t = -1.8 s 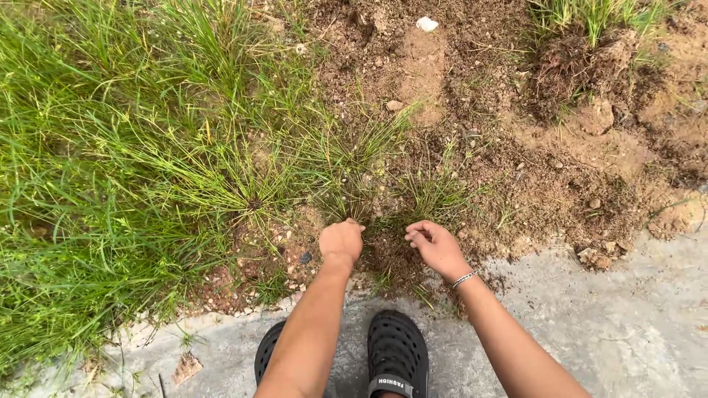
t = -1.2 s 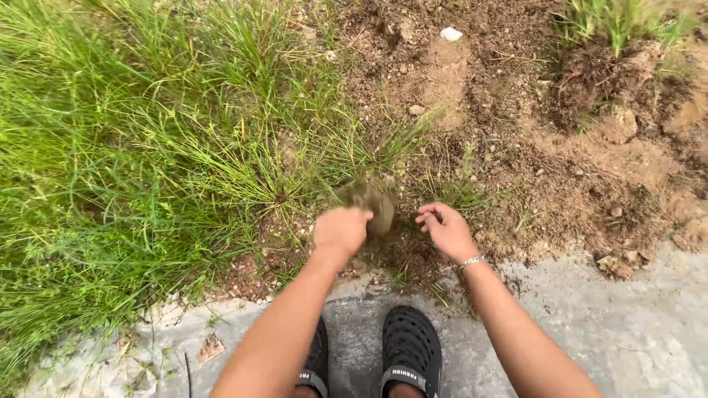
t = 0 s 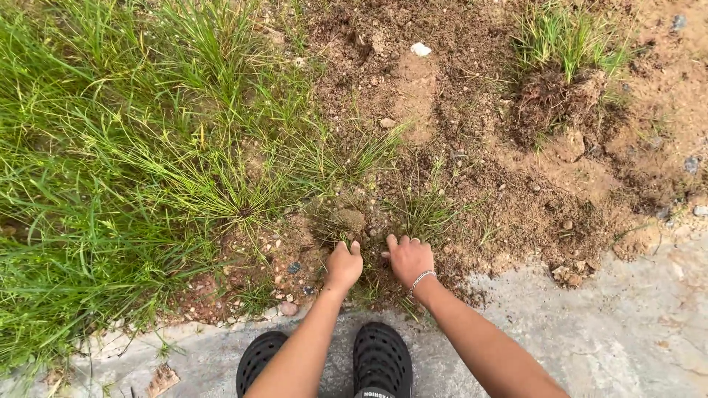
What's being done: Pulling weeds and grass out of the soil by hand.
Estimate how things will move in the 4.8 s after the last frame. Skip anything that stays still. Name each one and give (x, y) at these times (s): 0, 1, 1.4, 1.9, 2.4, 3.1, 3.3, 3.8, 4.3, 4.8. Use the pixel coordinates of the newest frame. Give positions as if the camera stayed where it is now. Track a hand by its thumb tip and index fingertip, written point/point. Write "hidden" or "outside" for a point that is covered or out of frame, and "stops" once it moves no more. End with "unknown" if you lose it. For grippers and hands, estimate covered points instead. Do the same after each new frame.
grass tuft with soil clod: (343, 223) (339, 227) (370, 216) (423, 198) (574, 118) stops
small grass tuft: (396, 237) (385, 244) (412, 238) (456, 213) (520, 190) (617, 155) stops
thin-bladed grass bunch with roots: (423, 210) (423, 210) (423, 210) (423, 210) (423, 210) (423, 210) (444, 226) (446, 206) (444, 216) (431, 200)
left hand: (355, 242)/(347, 250) (355, 241)/(349, 248) (411, 221)/(392, 236) (473, 208)/(450, 215) (588, 154)/(578, 138) (455, 226)/(435, 190) (443, 221)/(440, 219) (443, 222)/(419, 186) (431, 217)/(432, 214) (407, 204)/(410, 190)
right hand: (388, 253)/(396, 246) (397, 243)/(407, 243) (415, 248)/(416, 238) (473, 223)/(470, 219) (592, 178)/(593, 170) (468, 238)/(462, 233) (468, 245)/(461, 240) (474, 247)/(464, 243) (473, 246)/(463, 243) (424, 223)/(430, 204)

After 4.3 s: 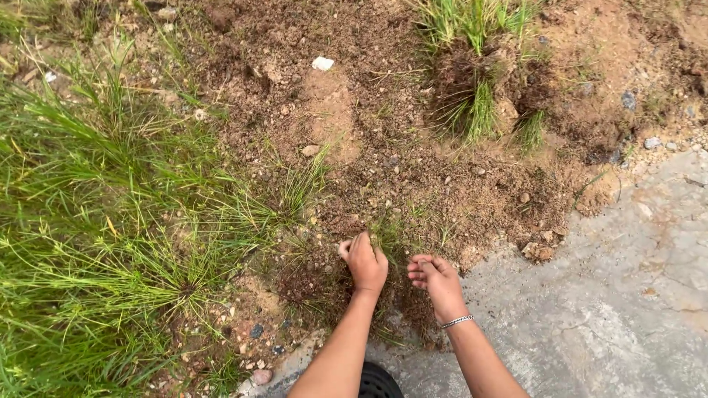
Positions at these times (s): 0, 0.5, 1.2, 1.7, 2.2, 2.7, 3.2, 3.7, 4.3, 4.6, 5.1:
thin-bladed grass bunch with roots: (385, 239) (362, 233) (366, 247) (358, 274) (380, 270) (375, 277) (319, 250) (323, 267) (306, 262) (308, 264) (267, 275)
left hand: (374, 242)/(374, 239) (342, 241)/(342, 225) (366, 236)/(359, 240) (347, 271)/(349, 285) (384, 264)/(373, 283) (367, 284)/(368, 297) (319, 271)/(312, 277) (347, 280)/(312, 281) (316, 277)/(320, 279) (310, 292)/(311, 289) (264, 308)/(266, 305)
right hand: (422, 261)/(412, 259) (359, 260)/(361, 238) (380, 258)/(400, 262) (388, 273)/(394, 290) (381, 292)/(383, 302) (373, 317)/(375, 320) (376, 295)/(377, 292) (371, 303)/(371, 301) (365, 306)/(366, 303) (352, 324)/(377, 338) (348, 315)/(348, 329)

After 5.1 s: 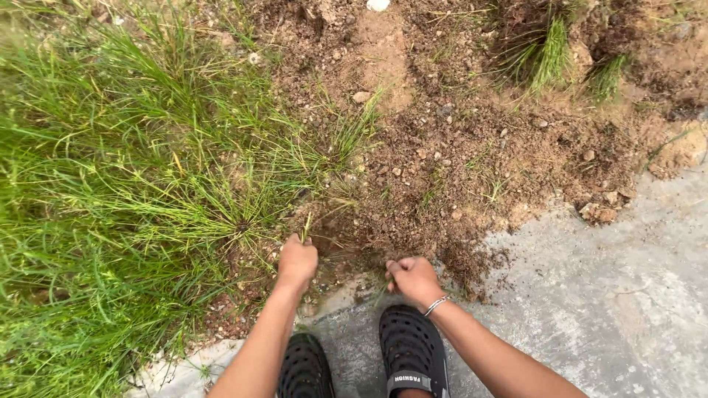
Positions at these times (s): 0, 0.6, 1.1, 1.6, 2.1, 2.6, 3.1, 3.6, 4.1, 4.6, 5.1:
thin-bladed grass bunch with roots: (310, 223) (397, 211) (504, 91) (471, 70) stops
small bunch of grass sprigs: hidden hidden hidden hidden hidden (423, 257) (417, 249) (415, 267) (412, 262) (423, 182) (373, 158)
left hand: (307, 249)/(310, 247) (409, 212)/(392, 226) (532, 119)/(510, 114) (406, 220)/(394, 227) (417, 241)/(408, 245) (412, 240)/(413, 248) (415, 236)/(419, 247) (401, 266)/(395, 267) (390, 271)/(389, 270) (410, 203)/(402, 208) (370, 188)/(364, 189)
right hand: (388, 264)/(386, 278) (416, 226)/(419, 232) (526, 138)/(524, 129) (458, 208)/(464, 217) (437, 208)/(443, 211) (442, 217)/(446, 226) (432, 260)/(431, 257) (417, 286)/(422, 279) (433, 287)/(437, 281) (451, 227)/(459, 217) (452, 191)/(456, 193)

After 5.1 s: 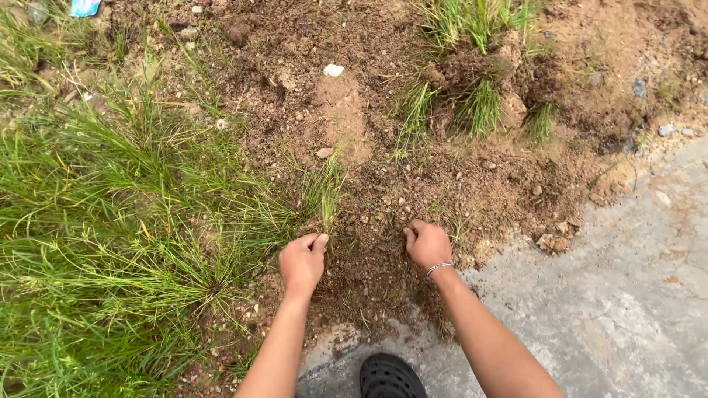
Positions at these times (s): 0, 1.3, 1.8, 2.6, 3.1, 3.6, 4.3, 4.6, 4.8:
small bunch of grass sprigs: (327, 206) (331, 218) (362, 215) (445, 122) hidden hidden hidden hidden hidden
spreading grass clump: (301, 210) (301, 210) (301, 210) (301, 210) (301, 210) (301, 210) (301, 210) (301, 210) (260, 219)
left hand: (327, 236)/(322, 237) (328, 240)/(321, 238) (359, 237)/(353, 239) (361, 166)/(353, 163) (277, 175)/(278, 173) (293, 274)/(297, 252) (325, 251)/(333, 224) (301, 247)/(304, 207) (286, 235)/(278, 207)
right hand: (408, 229)/(412, 230) (351, 233)/(361, 224) (375, 227)/(378, 225) (431, 172)/(433, 160) (332, 183)/(329, 172) (303, 190)/(306, 181) (331, 178)/(331, 177) (331, 184)/(329, 185) (327, 195)/(325, 196)

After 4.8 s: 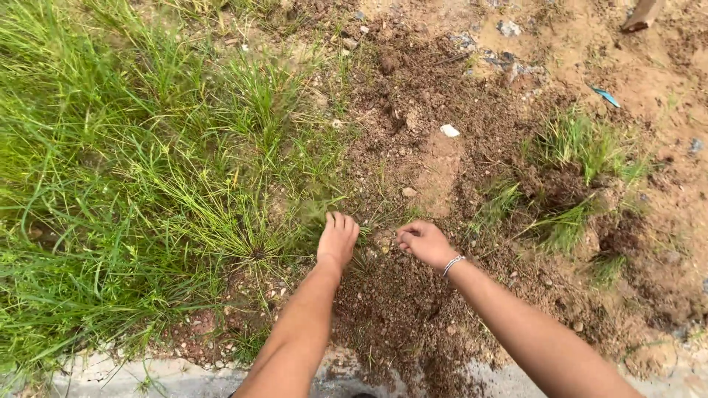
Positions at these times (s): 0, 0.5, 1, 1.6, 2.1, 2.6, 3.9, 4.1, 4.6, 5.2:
spreading grass clump: (326, 223) (339, 246) (346, 255) (313, 204) (312, 206) (300, 240) (268, 241) (266, 245) (260, 258) (267, 264)
large long-stemmed sedge clump: (243, 232) (243, 232) (243, 232) (243, 232) (243, 232) (244, 236) (211, 244) (210, 257) (214, 279) (216, 293)
left hand: (346, 250)/(351, 222) (357, 245)/(348, 238) (352, 252)/(352, 256) (315, 215)/(305, 231) (329, 235)/(296, 225) (295, 253)/(294, 254) (262, 251)/(246, 225) (257, 253)/(240, 237) (248, 270)/(251, 271) (258, 285)/(255, 289)
right hand: (403, 234)/(399, 234) (383, 234)/(376, 237) (390, 246)/(385, 250) (378, 217)/(372, 220) (375, 236)/(369, 240) (364, 245)/(362, 250) (296, 267)/(291, 271) (277, 282)/(271, 284) (274, 279)/(267, 286) (279, 271)/(249, 289)

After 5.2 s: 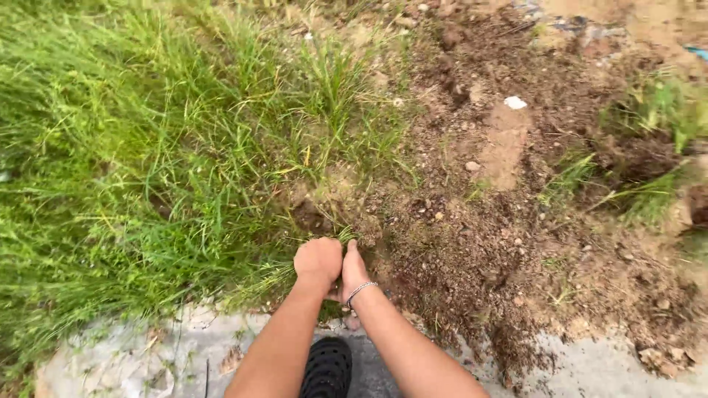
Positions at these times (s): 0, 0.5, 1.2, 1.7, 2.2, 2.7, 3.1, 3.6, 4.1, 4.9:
spreading grass clump: (332, 243) (447, 173) (577, 212) stops
large long-stemmed sedge clump: (290, 265) (412, 194) (566, 212) stops
leafy green weed clump: hidden hidden hidden hidden (218, 257) (218, 257) (212, 255) (222, 254) (219, 257) (206, 298)
left hand: (335, 250)/(331, 255) (489, 186)/(469, 189) (524, 216)/(507, 212) (325, 224)/(311, 209) (271, 310)/(284, 279) (242, 273)/(238, 257) (242, 293)/(254, 265) (238, 298)/(248, 272) (242, 279)/(240, 271) (233, 302)/(235, 308)
right hand: (352, 239)/(325, 256) (500, 178)/(467, 180) (548, 200)/(524, 204) (357, 191)/(351, 197) (304, 252)/(299, 253) (290, 255)/(288, 258) (270, 274)/(262, 283) (285, 293)/(277, 295) (275, 288)/(266, 291) (249, 291)/(238, 307)

